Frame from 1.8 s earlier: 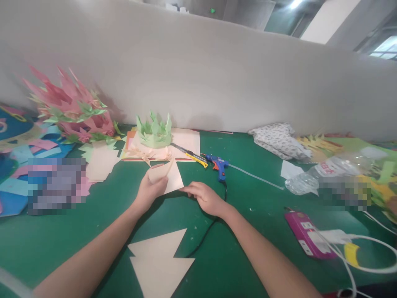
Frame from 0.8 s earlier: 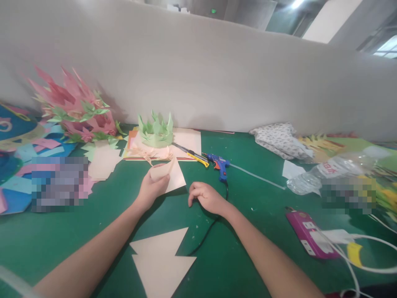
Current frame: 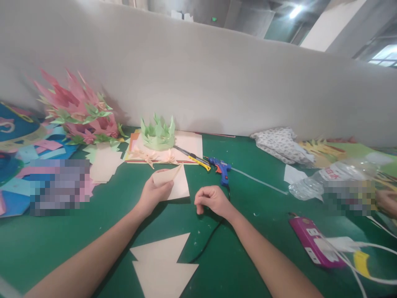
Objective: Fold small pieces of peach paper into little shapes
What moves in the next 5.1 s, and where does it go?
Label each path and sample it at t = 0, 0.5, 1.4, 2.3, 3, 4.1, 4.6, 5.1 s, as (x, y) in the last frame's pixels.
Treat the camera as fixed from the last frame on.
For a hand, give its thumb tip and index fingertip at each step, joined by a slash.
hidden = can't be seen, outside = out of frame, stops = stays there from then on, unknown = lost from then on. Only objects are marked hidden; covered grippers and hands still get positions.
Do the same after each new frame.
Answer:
small folded peach paper: (172, 182) (171, 181) (167, 179) (174, 183) (180, 184) (184, 194) stops
left hand: (174, 182)/(168, 172) (173, 180)/(169, 172) (169, 178)/(167, 171) (175, 184)/(172, 174) (176, 184)/(178, 179) (183, 194)/(180, 188) (183, 194)/(181, 189) (182, 193)/(183, 194)
right hand: (195, 199)/(198, 205) (197, 195)/(200, 202) (201, 192)/(198, 210) (196, 190)/(188, 173) (189, 189)/(186, 190) (188, 189)/(190, 186) (188, 188)/(192, 190) (188, 188)/(191, 190)

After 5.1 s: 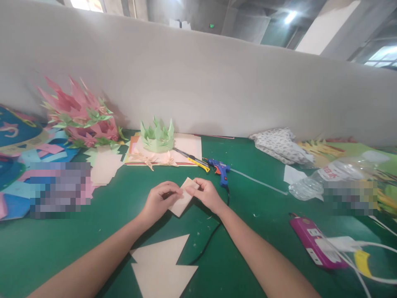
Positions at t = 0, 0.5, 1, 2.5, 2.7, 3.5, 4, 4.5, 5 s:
small folded peach paper: (183, 197) (184, 200) (184, 201) (183, 189) (183, 189) (182, 187) (179, 184) (181, 185) (183, 197)
left hand: (181, 194)/(182, 195) (182, 196)/(186, 192) (182, 196)/(186, 192) (179, 193)/(181, 179) (179, 193)/(182, 179) (178, 192)/(180, 180) (176, 189)/(177, 176) (182, 198)/(181, 175) (181, 211)/(187, 183)
right hand: (187, 189)/(190, 191) (189, 184)/(188, 190) (190, 184)/(191, 191) (185, 189)/(186, 194) (185, 189)/(186, 194) (186, 189)/(191, 204) (183, 197)/(190, 206) (185, 194)/(190, 205) (198, 179)/(198, 189)

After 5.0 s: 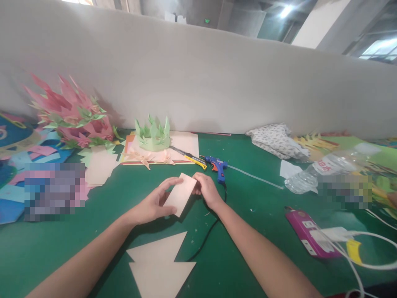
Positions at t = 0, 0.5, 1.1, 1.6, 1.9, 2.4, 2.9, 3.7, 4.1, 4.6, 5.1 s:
small folded peach paper: (180, 195) (176, 185) (175, 188) (170, 191) (183, 180) (179, 185) (162, 170) (178, 185) (183, 184) (181, 185) (180, 186)
left hand: (177, 209)/(183, 181) (171, 194)/(169, 172) (175, 195)/(173, 180) (173, 196)/(173, 182) (164, 183)/(160, 171) (177, 191)/(174, 182) (165, 179)/(160, 173) (175, 188)/(170, 178) (173, 190)/(175, 178) (173, 188)/(176, 176) (170, 184)/(175, 181)
right hand: (195, 176)/(195, 186) (188, 180)/(189, 183) (179, 195)/(177, 193) (183, 197)/(178, 201) (188, 188)/(187, 189) (185, 192)/(187, 195) (191, 183)/(192, 184) (188, 185)/(186, 185) (191, 183)/(186, 180) (189, 191)/(182, 182) (184, 192)/(182, 192)

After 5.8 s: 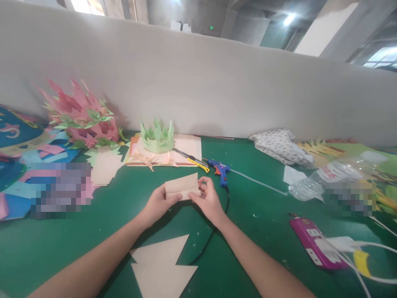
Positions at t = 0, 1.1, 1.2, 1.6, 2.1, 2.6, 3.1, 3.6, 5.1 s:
small folded peach paper: (182, 187) (184, 192) (184, 193) (184, 192) (185, 188) (190, 183) (187, 188) (187, 187) (182, 188)
left hand: (182, 194)/(181, 186) (182, 194)/(181, 192) (181, 194)/(180, 193) (180, 194)/(179, 192) (176, 191)/(174, 189) (173, 193)/(172, 181) (180, 196)/(182, 194) (181, 198)/(181, 192) (170, 193)/(176, 193)
right hand: (190, 193)/(199, 183) (191, 191)/(193, 193) (191, 191)/(193, 193) (191, 190)/(190, 192) (193, 189)/(191, 188) (198, 185)/(197, 186) (195, 188)/(194, 188) (195, 188)/(193, 188) (187, 203)/(179, 199)

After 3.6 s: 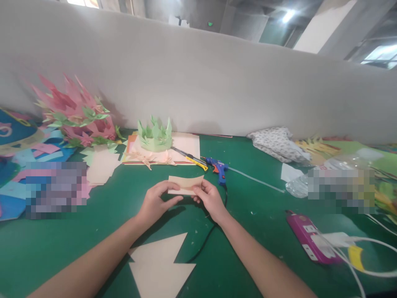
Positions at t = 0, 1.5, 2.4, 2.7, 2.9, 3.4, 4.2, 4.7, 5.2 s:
left hand: (180, 196)/(179, 191) (168, 191)/(174, 191) (177, 196)/(175, 201) (176, 196)/(175, 202) (176, 199)/(175, 205) (175, 202)/(175, 206) (173, 198)/(167, 194) (176, 190)/(172, 190) (176, 186)/(172, 191)
right hand: (193, 187)/(191, 186) (185, 202)/(177, 197) (182, 206)/(178, 199) (194, 196)/(196, 203) (195, 198)/(195, 202) (194, 198)/(198, 206) (198, 193)/(197, 198) (195, 185)/(196, 190) (193, 187)/(193, 189)

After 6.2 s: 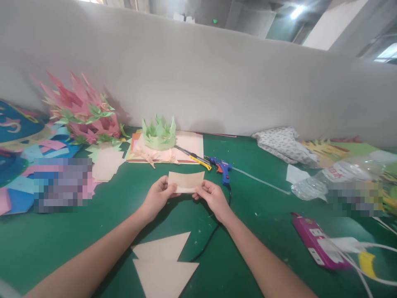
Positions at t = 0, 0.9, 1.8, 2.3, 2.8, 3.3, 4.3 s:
small folded peach paper: (186, 182) (187, 191) (189, 191) (184, 189) (187, 188) (188, 195) (189, 196)
left hand: (180, 183)/(177, 183) (180, 193)/(182, 189) (187, 196)/(184, 195) (181, 191)/(178, 189) (173, 188)/(168, 188) (183, 197)/(184, 197) (182, 196)/(184, 196)
right hand: (195, 186)/(194, 188) (194, 192)/(191, 189) (189, 196)/(187, 192) (198, 192)/(201, 194) (203, 191)/(205, 192) (192, 196)/(191, 198) (193, 192)/(190, 194)

